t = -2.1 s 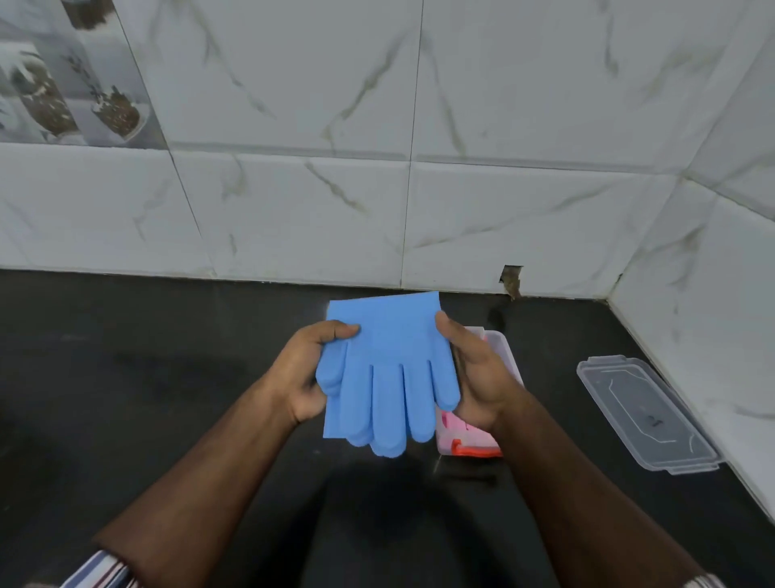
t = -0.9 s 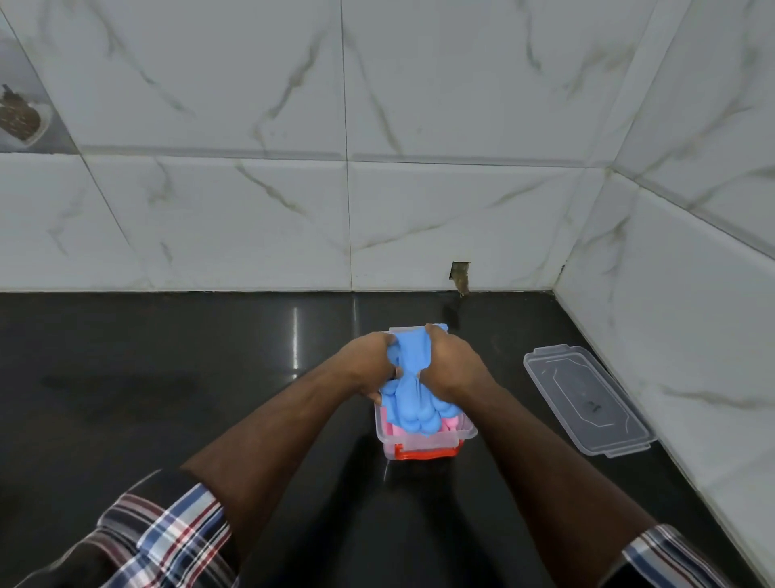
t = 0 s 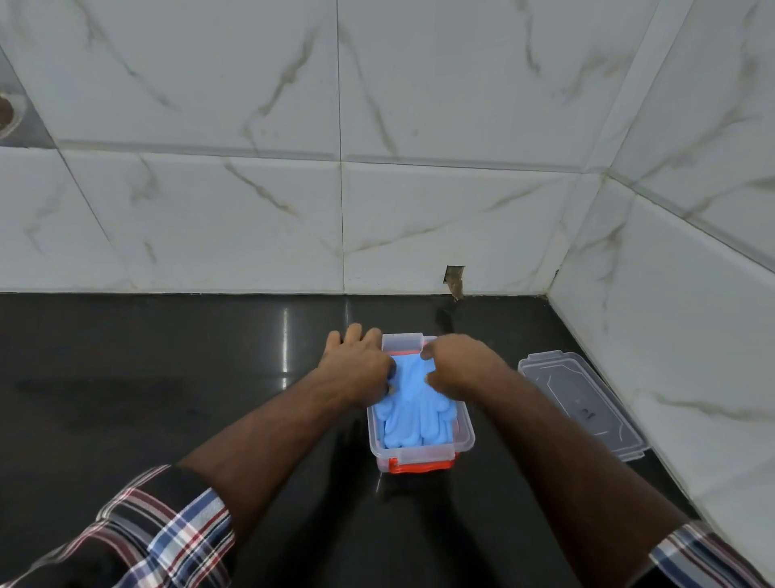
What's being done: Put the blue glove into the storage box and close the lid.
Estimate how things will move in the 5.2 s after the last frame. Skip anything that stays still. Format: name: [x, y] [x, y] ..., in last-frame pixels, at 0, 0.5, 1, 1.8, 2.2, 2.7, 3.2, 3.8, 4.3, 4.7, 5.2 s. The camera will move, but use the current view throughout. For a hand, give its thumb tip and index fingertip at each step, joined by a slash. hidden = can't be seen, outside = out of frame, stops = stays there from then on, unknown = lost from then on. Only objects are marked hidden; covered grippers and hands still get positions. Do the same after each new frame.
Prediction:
blue rubber glove: [412, 400] [414, 402] [420, 400] [414, 402] [411, 403] [392, 397] [373, 392] [373, 394] [383, 402] [374, 392] [374, 392]
clear storage box with red latches: [417, 404] [417, 404] [417, 404] [417, 404] [417, 404] [402, 407] [374, 402] stops
clear plastic lid: [584, 404] [584, 404] [584, 404] [584, 404] [584, 404] [584, 404] [584, 404] [584, 404] [584, 404] [584, 404] [542, 399]
left hand: [394, 387]/[394, 369] [383, 415]/[399, 384] [413, 413]/[401, 387] [397, 389]/[386, 389] [385, 408]/[391, 392] [347, 381]/[372, 392] [348, 409]/[358, 393] [347, 412]/[353, 371] [383, 384]/[379, 356] [483, 399]/[486, 359] [516, 409]/[502, 397]
right hand: [430, 371]/[425, 351] [432, 409]/[421, 376] [434, 395]/[422, 375] [434, 400]/[422, 384] [429, 410]/[423, 392] [403, 406]/[400, 394] [392, 396]/[391, 378] [391, 407]/[391, 389] [399, 386]/[399, 375] [483, 391]/[481, 387] [514, 413]/[503, 406]

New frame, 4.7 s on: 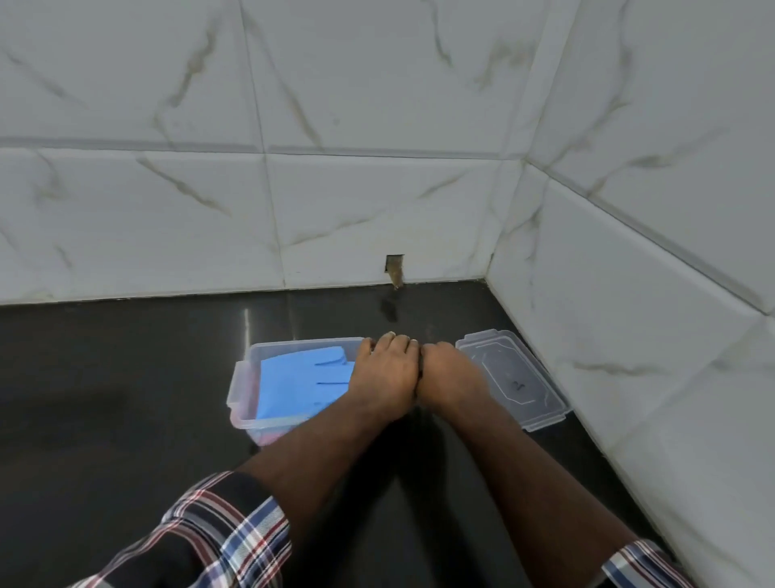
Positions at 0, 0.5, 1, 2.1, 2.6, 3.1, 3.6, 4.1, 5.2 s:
clear plastic lid: [513, 379] [477, 375] [445, 374] [311, 338] [309, 370] [311, 374] [308, 376] stops
left hand: [413, 379]/[415, 341] [446, 386]/[435, 377] [437, 386]/[423, 369] [240, 321]/[240, 332] [235, 360]/[235, 366] [242, 365]/[239, 368] [262, 388]/[247, 330] [253, 413]/[257, 330] [282, 417]/[286, 335]
right hand: [413, 372]/[412, 368] [444, 390]/[435, 385] [473, 369]/[482, 352] [378, 326]/[380, 319] [367, 349]/[372, 344] [369, 355]/[368, 349] [329, 376]/[347, 327] [314, 403]/[322, 344] [371, 404]/[346, 331]

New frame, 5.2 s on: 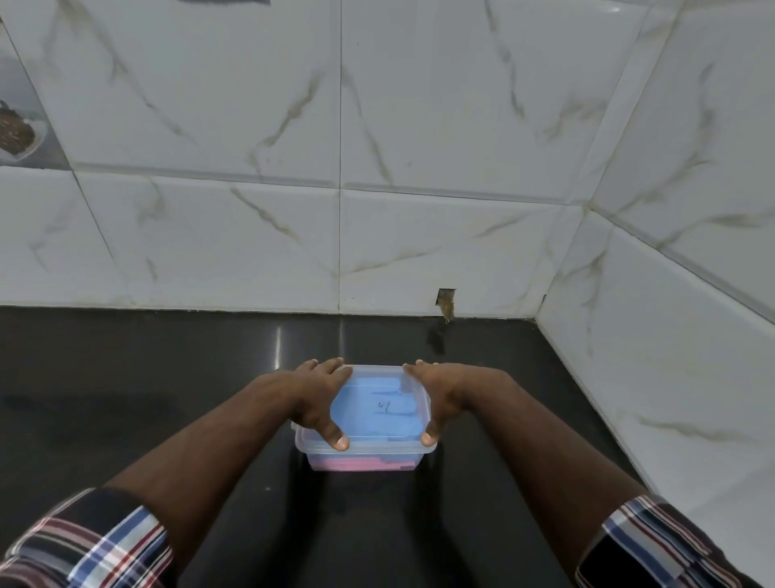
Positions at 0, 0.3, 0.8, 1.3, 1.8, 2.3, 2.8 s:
blue rubber glove: [371, 411] [371, 411] [374, 415] [345, 423] [356, 413] [362, 381] [362, 335]
clear storage box with red latches: [368, 421] [367, 421] [370, 423] [346, 429] [353, 420] [365, 390] [363, 345]
clear plastic lid: [368, 409] [368, 408] [372, 409] [346, 418] [351, 409] [365, 377] [363, 334]
left hand: [344, 443]/[349, 361] [346, 441]/[349, 362] [364, 407]/[335, 424] [309, 404]/[291, 392] [308, 430]/[313, 396] [348, 407]/[343, 395] [331, 358]/[344, 344]
right hand: [431, 439]/[406, 362] [421, 428]/[407, 363] [415, 380]/[400, 367] [403, 424]/[397, 413] [410, 392]/[397, 380] [376, 405]/[377, 408] [384, 360]/[373, 344]

